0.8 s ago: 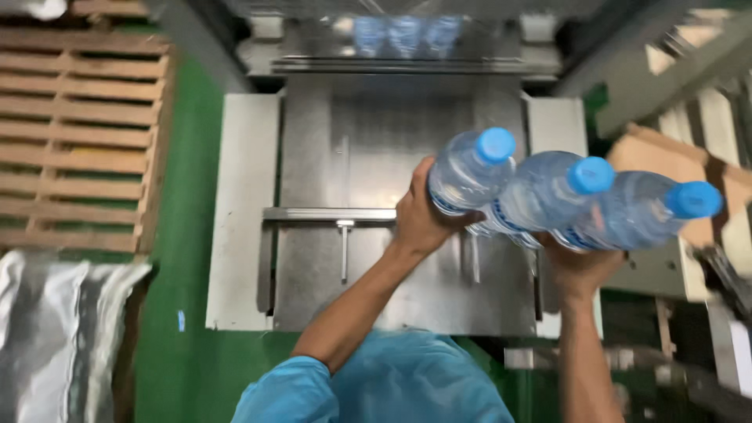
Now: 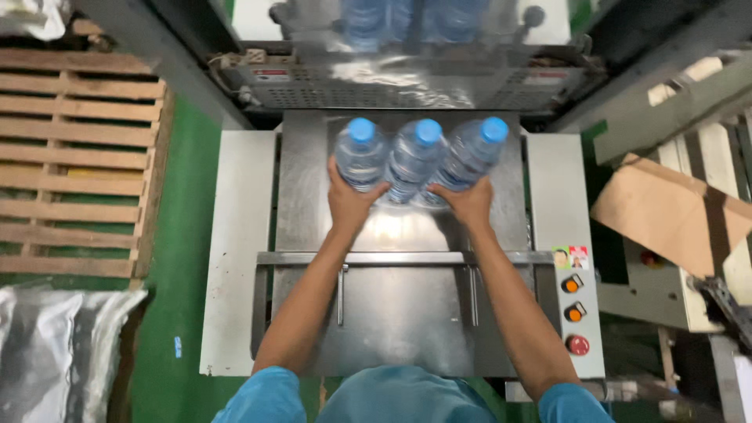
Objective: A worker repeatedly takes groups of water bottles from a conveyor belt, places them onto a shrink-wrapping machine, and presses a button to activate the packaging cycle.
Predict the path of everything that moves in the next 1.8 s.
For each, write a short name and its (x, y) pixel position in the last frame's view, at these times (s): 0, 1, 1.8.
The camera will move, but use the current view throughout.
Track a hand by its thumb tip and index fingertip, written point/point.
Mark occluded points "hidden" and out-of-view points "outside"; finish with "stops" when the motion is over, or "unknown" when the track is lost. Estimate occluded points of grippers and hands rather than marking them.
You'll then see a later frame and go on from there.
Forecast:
left hand: (395, 189)/(334, 153) outside outside
right hand: (431, 197)/(464, 173) outside outside

